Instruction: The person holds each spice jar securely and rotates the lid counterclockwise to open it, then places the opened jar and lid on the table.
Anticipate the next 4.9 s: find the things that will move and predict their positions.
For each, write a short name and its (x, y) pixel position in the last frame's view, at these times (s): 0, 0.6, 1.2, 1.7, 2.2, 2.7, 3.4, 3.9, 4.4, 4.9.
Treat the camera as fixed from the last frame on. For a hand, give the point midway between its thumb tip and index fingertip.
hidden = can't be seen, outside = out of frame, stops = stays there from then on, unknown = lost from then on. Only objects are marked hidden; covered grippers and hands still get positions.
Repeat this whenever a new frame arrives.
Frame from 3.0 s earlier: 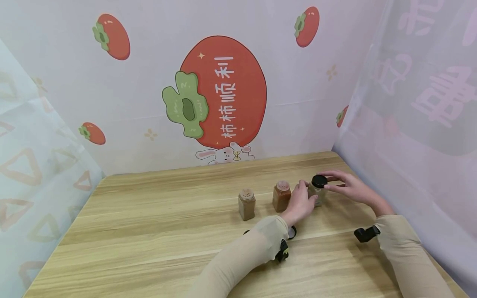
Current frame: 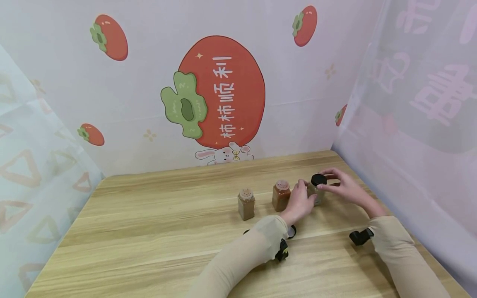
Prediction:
black spice jar lid: (319, 180) (320, 176) (324, 174) (327, 175) (331, 177) (334, 184) (334, 194) (335, 202) (333, 209) (330, 214)
right hand: (321, 181) (322, 177) (325, 173) (330, 175) (334, 179) (336, 184) (335, 193) (336, 203) (335, 209) (332, 216)

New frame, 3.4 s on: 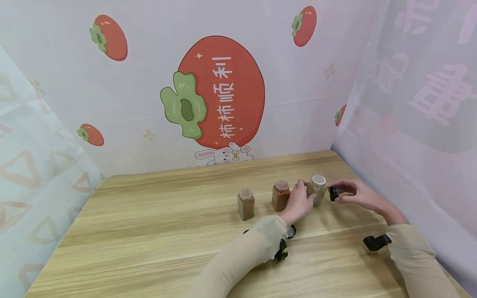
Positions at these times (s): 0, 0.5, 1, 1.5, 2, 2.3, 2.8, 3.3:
black spice jar lid: (334, 194) (335, 202) (333, 208) (330, 214) (328, 218) (327, 220) stops
right hand: (335, 193) (336, 202) (334, 209) (332, 216) (330, 220) (330, 223) stops

